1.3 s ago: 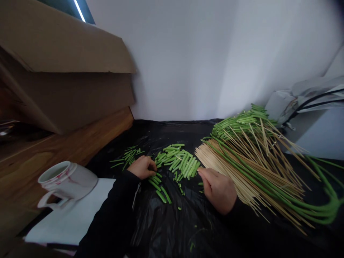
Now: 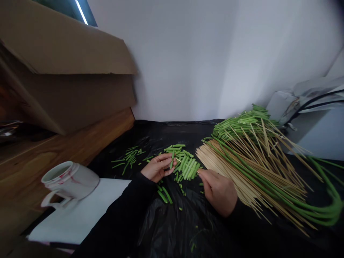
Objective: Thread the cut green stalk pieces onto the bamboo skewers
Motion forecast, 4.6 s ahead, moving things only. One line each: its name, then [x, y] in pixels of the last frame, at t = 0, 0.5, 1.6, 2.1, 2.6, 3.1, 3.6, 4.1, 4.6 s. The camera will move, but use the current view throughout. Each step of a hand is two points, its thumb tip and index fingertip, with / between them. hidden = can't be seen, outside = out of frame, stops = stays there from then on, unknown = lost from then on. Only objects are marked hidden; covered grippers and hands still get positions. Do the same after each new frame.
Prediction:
cut green stalk piece: [172, 161] [173, 160] [174, 162] [173, 163] [174, 164] [180, 167] [181, 160] stops
cut green stalk piece: hidden hidden hidden hidden hidden hidden [157, 180] [158, 181] [164, 160]
left hand: [173, 160]/[173, 155] [174, 160]/[173, 156] [175, 161]/[175, 158] [175, 161]/[174, 160] [177, 161]/[178, 162] [181, 165]/[179, 165] [167, 172]/[168, 171] [157, 179]/[159, 176] [166, 166]/[168, 161]

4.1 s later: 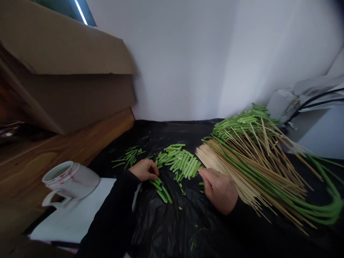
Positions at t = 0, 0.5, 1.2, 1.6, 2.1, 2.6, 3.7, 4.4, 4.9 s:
cut green stalk piece: [157, 181] [163, 159] [173, 160] [174, 160] [174, 160] [173, 160] [175, 164] [177, 165] [179, 157]
left hand: [157, 179]/[159, 176] [166, 165]/[167, 160] [175, 162]/[173, 156] [175, 162]/[173, 156] [174, 159]/[174, 155] [173, 158]/[173, 155] [175, 162]/[175, 159] [178, 163]/[176, 161] [176, 173]/[182, 172]

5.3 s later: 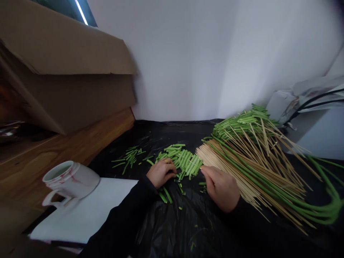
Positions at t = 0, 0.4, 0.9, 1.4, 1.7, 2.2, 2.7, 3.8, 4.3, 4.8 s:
bamboo skewer with green stalk pieces: [191, 163] [189, 164] [188, 166] [188, 166] [188, 166] [188, 167] [187, 169] [173, 156] [177, 152] [229, 112]
cut green stalk piece: [175, 173] [174, 163] [174, 160] [175, 160] [174, 160] [175, 162] [175, 164] [157, 145] [162, 140] [216, 99]
left hand: [177, 175]/[176, 175] [175, 161]/[175, 159] [174, 159]/[174, 157] [174, 160]/[176, 158] [174, 159]/[175, 158] [175, 160]/[175, 158] [176, 162]/[175, 162] [161, 149]/[158, 150] [161, 149]/[162, 147] [164, 151]/[169, 149]
right hand: [205, 172]/[200, 170] [204, 174]/[198, 171] [204, 176]/[197, 172] [203, 176]/[196, 174] [203, 177]/[196, 174] [203, 177]/[196, 174] [202, 178]/[195, 176] [201, 176]/[194, 174] [203, 174]/[200, 178] [253, 148]/[250, 151]

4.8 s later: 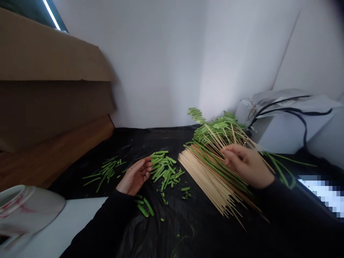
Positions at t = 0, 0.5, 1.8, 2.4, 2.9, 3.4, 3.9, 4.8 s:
bamboo skewer with green stalk pieces: [203, 121] [245, 116] hidden hidden hidden hidden hidden hidden
thin bamboo skewer: hidden hidden [194, 170] [196, 154] [185, 163] [177, 174] [175, 176] [175, 176]
cut green stalk piece: hidden hidden hidden hidden hidden hidden [157, 175] [157, 166]
left hand: [146, 162]/[151, 158] [146, 162]/[151, 159] [156, 167]/[157, 166] [153, 165]/[154, 165] [157, 171]/[157, 170] [162, 178]/[161, 177] [161, 176]/[160, 178] [159, 171]/[159, 166]
right hand: [224, 152]/[222, 155] [258, 135]/[256, 138] [195, 175]/[197, 176] [199, 160]/[201, 163] [194, 169]/[190, 168] [187, 180]/[183, 177] [186, 182]/[182, 181] [187, 183]/[180, 177]

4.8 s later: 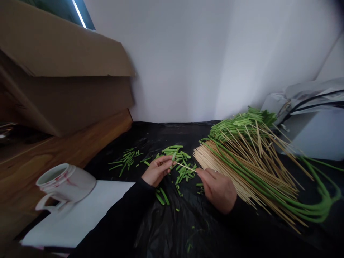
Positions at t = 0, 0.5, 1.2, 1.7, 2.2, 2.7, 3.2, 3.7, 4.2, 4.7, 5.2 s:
thin bamboo skewer: [190, 169] [196, 166] [200, 171] [202, 174] stops
cut green stalk piece: [173, 158] [163, 152] [174, 171] [174, 170] [167, 160] [167, 160] [167, 160] [167, 159] [164, 153] [169, 158] [169, 159]
bamboo skewer: hidden hidden hidden hidden hidden hidden [231, 147] [225, 153] [191, 152] [193, 165] [198, 169]
bunch of long green stalks: [263, 186] [263, 186] [263, 186] [264, 187] [265, 185] [265, 184] [267, 186] [265, 188] [258, 191] stops
left hand: [174, 163]/[174, 158] [165, 156]/[163, 152] [179, 171]/[176, 173] [177, 170]/[177, 172] [169, 161]/[171, 158] [169, 163]/[169, 160] [167, 163]/[169, 160] [169, 161]/[171, 159] [166, 155]/[165, 152] [170, 160]/[170, 157] [170, 159]/[172, 158]
right hand: [202, 177]/[195, 171] [205, 174]/[200, 169] [212, 172]/[204, 167] [230, 164]/[229, 163] [235, 162]/[236, 162] [234, 161]/[238, 159] [241, 156]/[240, 155] [233, 158]/[238, 162] [214, 165]/[207, 158] [207, 172]/[202, 166] [207, 174]/[202, 171]

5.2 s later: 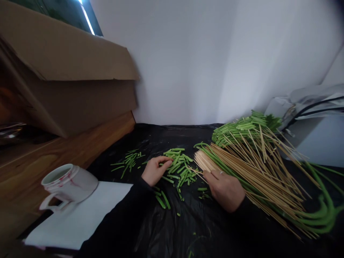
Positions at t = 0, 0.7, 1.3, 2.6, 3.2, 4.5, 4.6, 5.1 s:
bamboo skewer: [200, 173] [201, 165] [193, 163] [192, 166] [193, 168] [190, 171] [190, 170] [197, 160]
thick cut green stalk piece: [178, 150] [173, 142] [176, 158] [175, 158] [174, 160] [188, 173] [187, 170] [195, 159]
left hand: [172, 161]/[174, 160] [172, 147]/[173, 143] [175, 160]/[179, 156] [175, 159]/[176, 155] [175, 158]/[176, 157] [190, 171]/[190, 170] [188, 169]/[188, 168] [180, 151]/[181, 151]
right hand: [209, 178]/[204, 174] [212, 176]/[205, 166] [202, 169]/[195, 161] [202, 172]/[196, 164] [201, 174]/[197, 168] [196, 177]/[192, 177] [196, 176]/[192, 176] [206, 168]/[203, 167]

